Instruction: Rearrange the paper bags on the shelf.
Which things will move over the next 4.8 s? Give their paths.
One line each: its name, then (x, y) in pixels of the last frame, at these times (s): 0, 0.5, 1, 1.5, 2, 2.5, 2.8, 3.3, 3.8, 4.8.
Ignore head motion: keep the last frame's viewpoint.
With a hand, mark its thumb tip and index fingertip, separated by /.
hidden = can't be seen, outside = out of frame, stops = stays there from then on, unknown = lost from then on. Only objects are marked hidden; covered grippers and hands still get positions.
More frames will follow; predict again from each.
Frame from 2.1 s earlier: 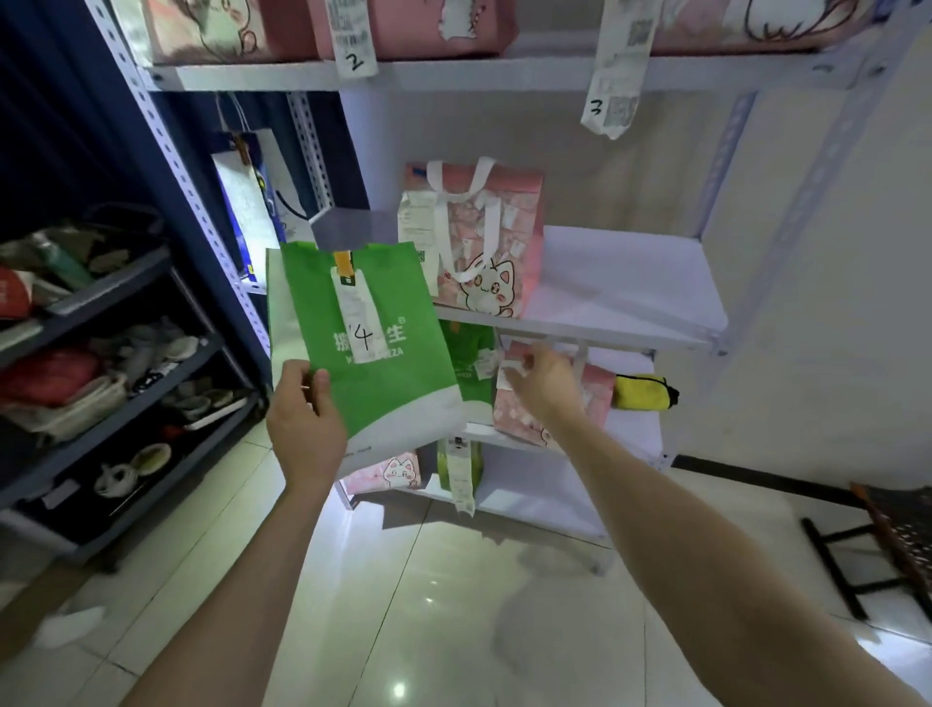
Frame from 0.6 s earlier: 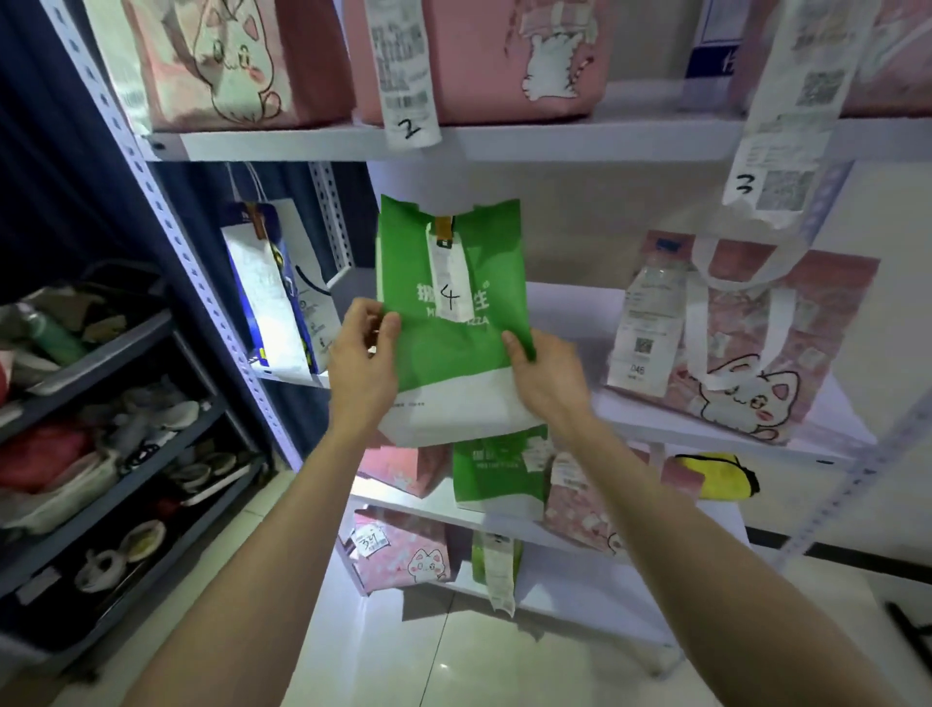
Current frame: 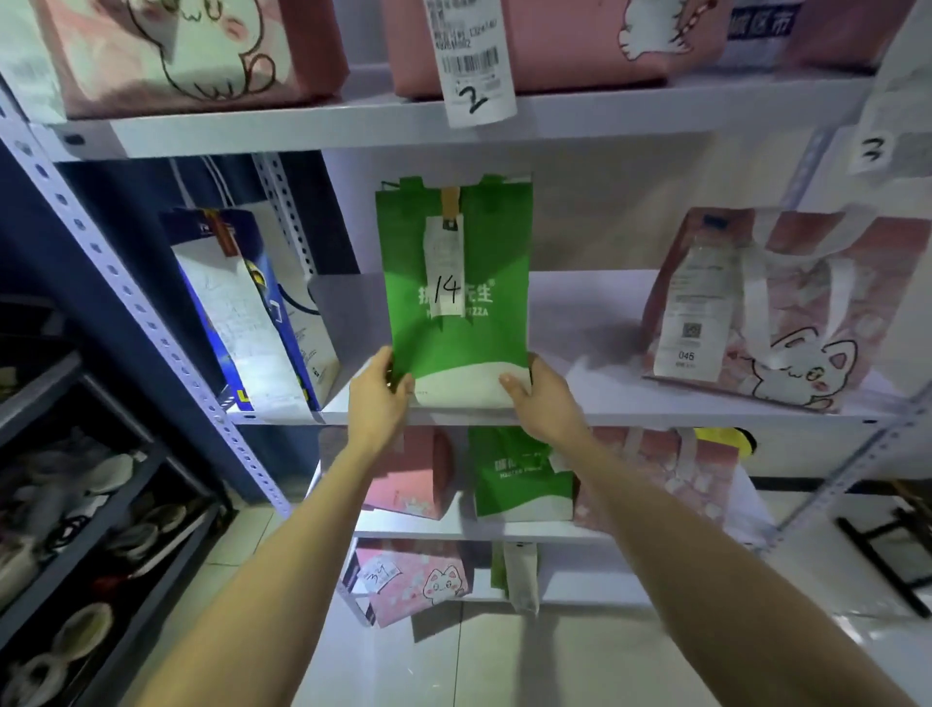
pink cat bag with small printed label: (673, 474) (673, 474) (673, 474) (673, 474) (673, 474) (673, 474) (673, 474) (666, 491) (696, 580) (659, 631)
left hand: (409, 378)/(399, 355) (394, 386)/(397, 393) (381, 441)/(385, 423) (416, 571)/(417, 557) (417, 548)/(417, 541) (532, 535)/(534, 527) (588, 505)/(585, 497) (592, 493)/(577, 491) (600, 540)/(585, 563) (576, 614)/(572, 603)
right hand: (505, 373)/(514, 366) (516, 353)/(517, 375) (537, 441)/(533, 428) (491, 569)/(491, 556) (497, 547)/(497, 537) (621, 550)/(618, 542) (682, 529)/(689, 534) (708, 501)/(708, 507) (737, 562)/(737, 582) (690, 612)/(691, 619)

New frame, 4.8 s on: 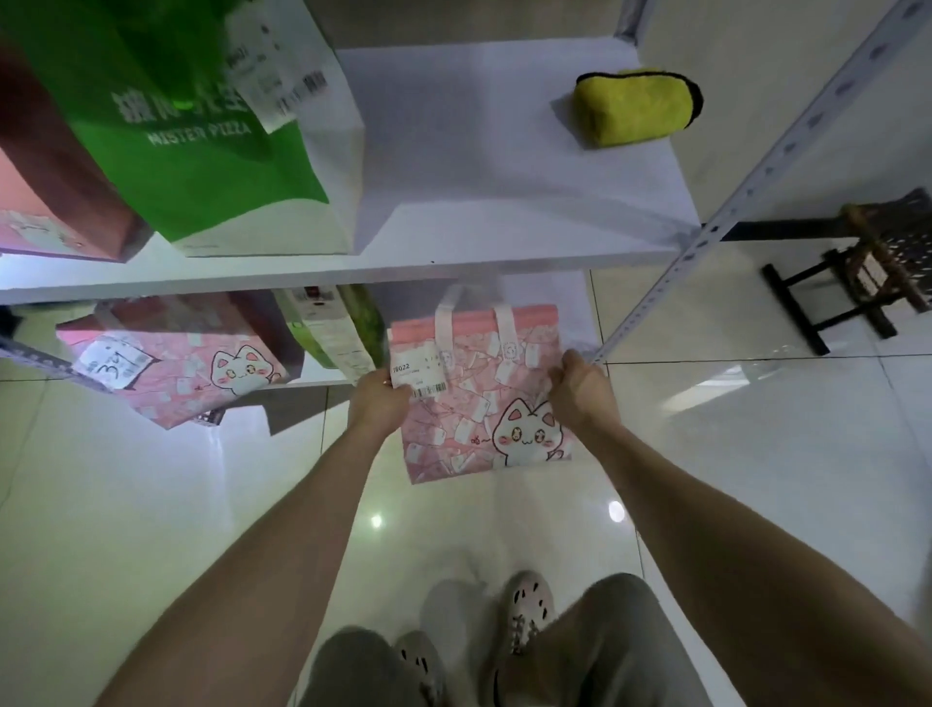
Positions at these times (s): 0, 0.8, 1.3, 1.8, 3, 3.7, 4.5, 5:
pink cat bag with small printed label: (479, 394) (476, 313) (447, 339) stops
narrow green bag with long receipt: (332, 329) (332, 329) (336, 324) (368, 393) (524, 4) stops
green Mister Pizza bag with small label: (204, 124) (204, 124) (204, 124) (204, 124) (204, 124) (217, 128) (311, 409) (337, 334)
left hand: (405, 387)/(406, 374) (419, 309)/(410, 296) (309, 335)/(310, 337) (318, 402)/(321, 408) (182, 181)/(107, 141) (159, 196)/(99, 158) (291, 417)/(285, 414) (313, 370)/(306, 354)
right hand: (560, 368)/(560, 377) (535, 311)/(554, 306) (357, 345)/(368, 329) (389, 408)/(389, 407) (311, 188)/(333, 161) (343, 218)/(352, 225) (382, 397)/(385, 406) (382, 364)/(396, 348)

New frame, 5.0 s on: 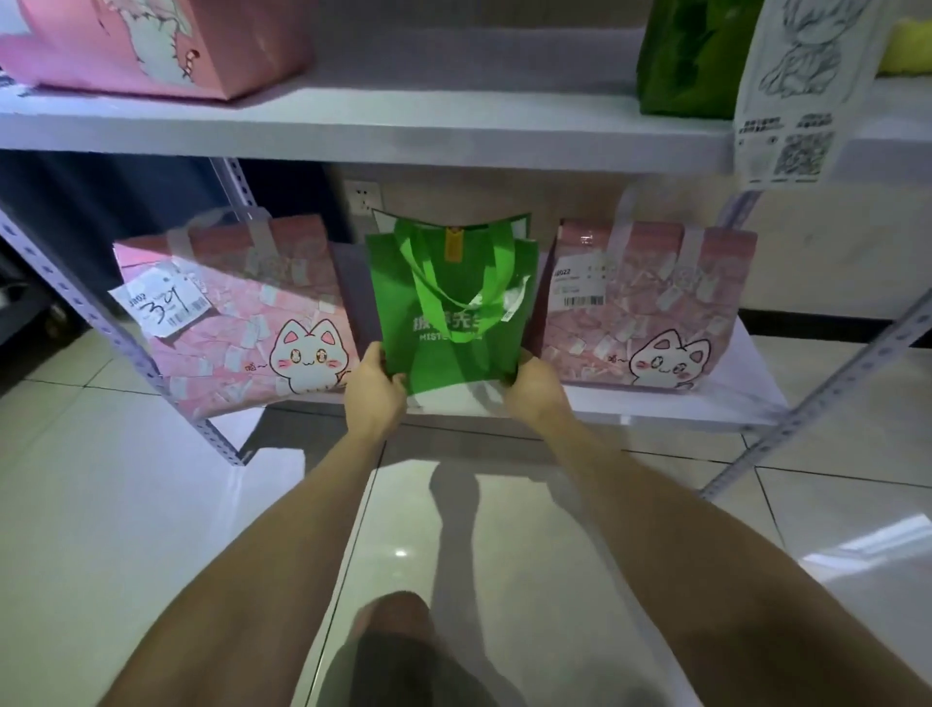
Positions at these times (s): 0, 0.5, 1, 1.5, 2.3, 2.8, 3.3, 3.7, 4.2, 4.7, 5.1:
pink cat bag with small printed label: (645, 306) (645, 306) (645, 306) (645, 306) (645, 306) (645, 306) (645, 306) (640, 301) (658, 357) (557, 453) (336, 482)
green Mister Pizza bag with small label: (451, 313) (429, 293) stops
pink cat bag tagged 39: (240, 313) (240, 313) (249, 314) (130, 350) outside outside stops
left hand: (395, 381)/(391, 360) (239, 411)/(232, 405) (178, 304)/(161, 313) outside outside (342, 135)/(308, 105) (436, 316)/(426, 313) (583, 361)/(553, 313) (572, 344)/(569, 337) (462, 410)/(472, 387) (250, 435)/(267, 416)
right hand: (489, 381)/(506, 368) (355, 365)/(371, 359) (319, 343)/(349, 280) (242, 302)/(254, 294) outside (618, 141)/(614, 131) (588, 321)/(589, 319) (670, 320)/(740, 312) (753, 364)/(760, 373) (669, 483)/(690, 484) (457, 477)/(461, 465)

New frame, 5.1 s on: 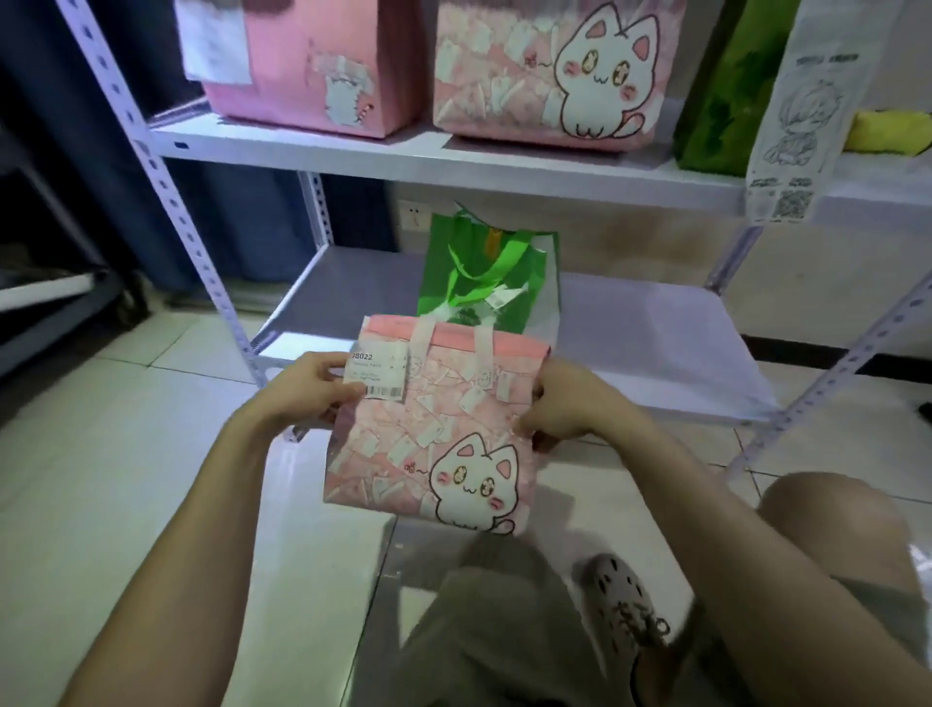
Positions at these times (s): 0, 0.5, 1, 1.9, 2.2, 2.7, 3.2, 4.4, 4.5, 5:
pink cat bag with small printed label: (437, 426) (275, 329) (377, 305) (351, 288) stops
green Mister Pizza bag with small label: (489, 277) (489, 277) (489, 277) (489, 277) (489, 277) (541, 299) (511, 295) (530, 289) stops
left hand: (360, 391)/(374, 378) (200, 352)/(200, 338) (306, 301)/(312, 300) (294, 326)/(264, 294) (383, 343)/(379, 327) (480, 366)/(473, 334) (453, 363)/(454, 331) (468, 391)/(466, 378) (462, 389)/(461, 376) (439, 277)/(434, 275)
right hand: (528, 428)/(530, 421) (377, 324)/(382, 328) (458, 308)/(453, 312) (414, 337)/(418, 337) (465, 373)/(466, 376) (554, 376)/(575, 347) (531, 370)/(543, 338) (481, 413)/(474, 383) (474, 411)/(465, 381) (540, 305)/(544, 280)

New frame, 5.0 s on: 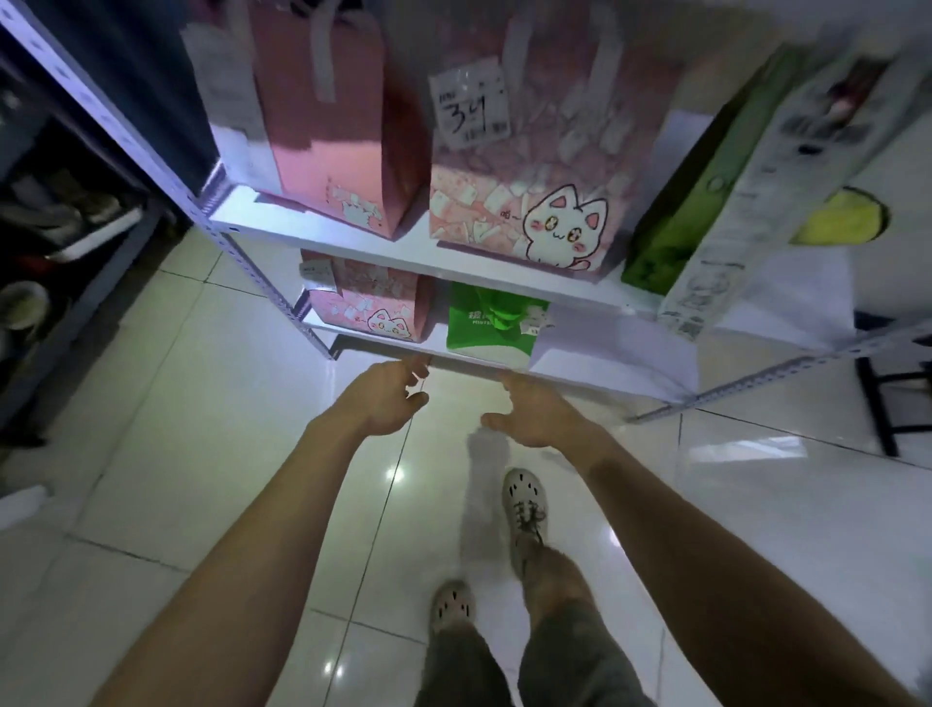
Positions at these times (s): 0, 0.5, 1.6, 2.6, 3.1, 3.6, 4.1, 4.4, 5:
pink cat bag tagged 39: (546, 160) (546, 160) (546, 160) (546, 160) (546, 160) (546, 160) (546, 160) (522, 196) (506, 272)
left hand: (424, 393)/(423, 375) (468, 395)/(470, 356) (841, 165)/(858, 136) outside outside (760, 23)/outside (518, 160)/(513, 129) (479, 231)/(439, 191) (423, 321)/(406, 291)
right hand: (483, 418)/(497, 373) (607, 451)/(627, 397) outside outside outside outside (753, 158)/(738, 138) (576, 257)/(616, 239) (562, 358)/(601, 322)

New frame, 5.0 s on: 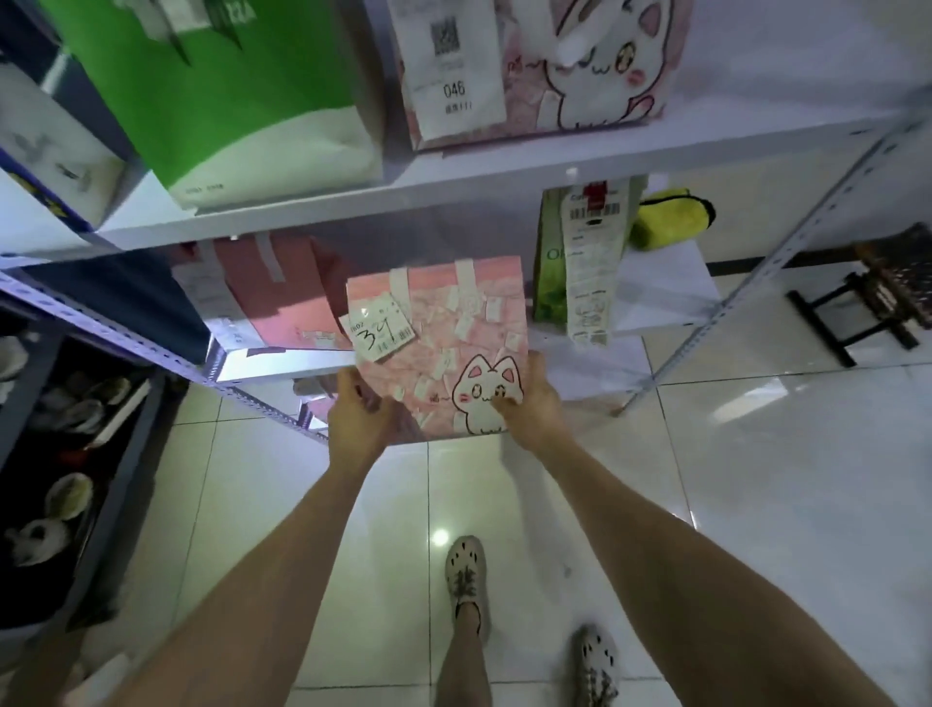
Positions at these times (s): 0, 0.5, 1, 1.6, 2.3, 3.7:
pink cat bag with receipt 046: (539, 61) (539, 61) (539, 61) (494, 23) (495, 32) (394, 422)
pink cat bag tagged 39: (440, 350) (664, 322) outside outside outside outside
left hand: (390, 407)/(371, 390) (529, 349)/(517, 350) (679, 77)/(658, 64) (548, 9)/(515, 27) (582, 34)/(580, 76) (261, 476)/(274, 494)
right hand: (498, 399)/(517, 363) (805, 398)/(816, 378) outside outside (863, 10)/outside (522, 409)/(513, 411)

